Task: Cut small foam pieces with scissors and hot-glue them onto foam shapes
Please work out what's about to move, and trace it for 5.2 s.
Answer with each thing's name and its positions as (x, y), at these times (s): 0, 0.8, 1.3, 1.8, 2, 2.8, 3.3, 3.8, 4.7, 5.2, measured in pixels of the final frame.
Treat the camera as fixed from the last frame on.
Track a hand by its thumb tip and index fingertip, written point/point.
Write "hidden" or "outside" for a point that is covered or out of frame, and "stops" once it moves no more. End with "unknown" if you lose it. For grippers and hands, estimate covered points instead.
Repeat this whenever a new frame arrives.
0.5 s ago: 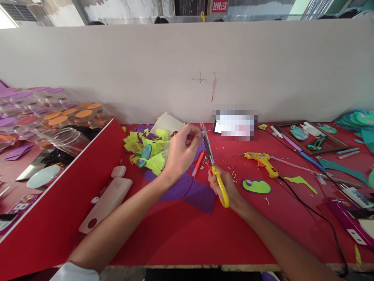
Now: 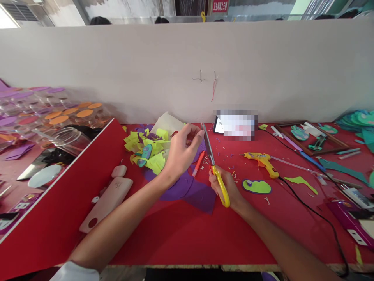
right hand: (207, 174)/(212, 180) (209, 174)/(208, 177) (211, 173)/(211, 178) (210, 173)/(212, 179) (208, 174)/(211, 179) (210, 174)/(207, 177) (215, 168)/(210, 174) (212, 173)/(208, 177) stops

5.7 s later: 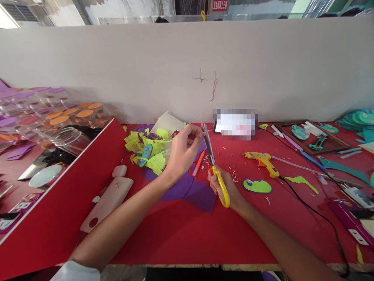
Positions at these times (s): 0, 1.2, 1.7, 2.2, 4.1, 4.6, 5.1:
yellow-handled scissors: (214, 167) hidden (215, 167) (215, 166) hidden (213, 157) (213, 160)
left hand: (201, 134)/(201, 139) (202, 133)/(202, 133) (203, 135)/(201, 133) (202, 136)/(201, 133) (249, 184)/(254, 184) (274, 211)/(270, 211) (205, 182)/(214, 183)

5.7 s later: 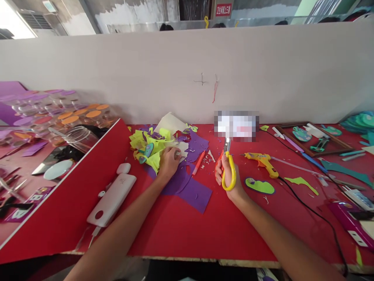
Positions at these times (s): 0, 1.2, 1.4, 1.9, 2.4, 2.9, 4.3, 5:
yellow-handled scissors: (227, 155) (222, 157) (221, 157) (216, 161) (215, 163) (222, 159) stops
thin purple foam strip: (187, 176) (190, 172) (194, 161) (176, 165) hidden hidden hidden hidden
large purple foam sheet: (189, 189) (189, 189) (189, 189) (189, 189) (189, 189) (189, 189) (196, 186) (191, 183)
left hand: (179, 155)/(180, 152) (190, 158)/(188, 160) (183, 150)/(182, 154) (180, 146)/(178, 150) (177, 144)/(174, 149) (188, 152)/(185, 150) (187, 189)/(210, 188) (179, 140)/(179, 143)
right hand: (223, 154)/(221, 167) (219, 155)/(217, 169) (219, 156)/(216, 170) (218, 164)/(209, 176) (213, 167)/(211, 177) (222, 160)/(213, 169) (224, 156)/(216, 166) (222, 157)/(214, 168)

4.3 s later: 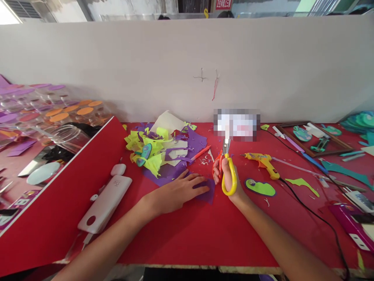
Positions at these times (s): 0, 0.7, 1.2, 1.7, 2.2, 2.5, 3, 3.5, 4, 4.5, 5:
small purple foam piece: hidden hidden hidden hidden hidden hidden (197, 133) (208, 166) (210, 163) (213, 158) (213, 166)
left hand: (186, 191)/(210, 190) (177, 139)/(177, 142) (177, 130)/(177, 135) (180, 132)/(184, 132) (189, 135)/(192, 139) (188, 133)/(195, 133) (195, 133)/(191, 142) (201, 164)/(202, 168) (204, 163)/(206, 165) (214, 168)/(208, 172) (211, 172)/(207, 172)
right hand: (225, 157)/(216, 167) (223, 158)/(214, 169) (224, 157)/(215, 169) (223, 157)/(215, 168) (222, 157)/(215, 168) (222, 157)/(216, 168) (221, 157)/(215, 168) (209, 166)/(215, 167) stops

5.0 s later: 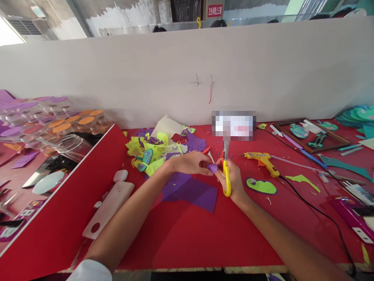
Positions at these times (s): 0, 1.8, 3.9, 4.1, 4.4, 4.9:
yellow-handled scissors: (225, 162) (218, 163) hidden hidden (216, 166) (216, 166)
small purple foam piece: (213, 168) (206, 129) (200, 129) (197, 127) (200, 128) (203, 131)
left hand: (211, 173)/(208, 173) (199, 133)/(200, 135) (197, 135)/(196, 134) (199, 132)/(193, 134) (204, 133)/(196, 139) (206, 137)/(199, 142)
right hand: (211, 169)/(217, 167) (211, 167)/(212, 173) unknown

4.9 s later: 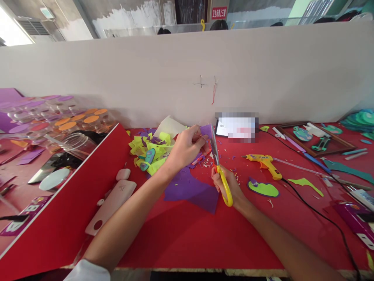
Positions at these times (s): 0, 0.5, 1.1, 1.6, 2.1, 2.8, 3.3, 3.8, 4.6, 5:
small purple foam piece: (206, 131) (205, 130) (210, 136) (209, 133) (206, 132) (201, 131) (195, 128) (201, 133) (206, 137) (204, 135)
left hand: (209, 137)/(202, 143) (205, 136)/(201, 143) (207, 139)/(202, 146) (204, 135)/(202, 143) (201, 133)/(201, 140) (196, 128)/(195, 134) (192, 126)/(196, 128) (199, 130)/(198, 132) (205, 134)/(205, 139) (203, 133)/(203, 137)

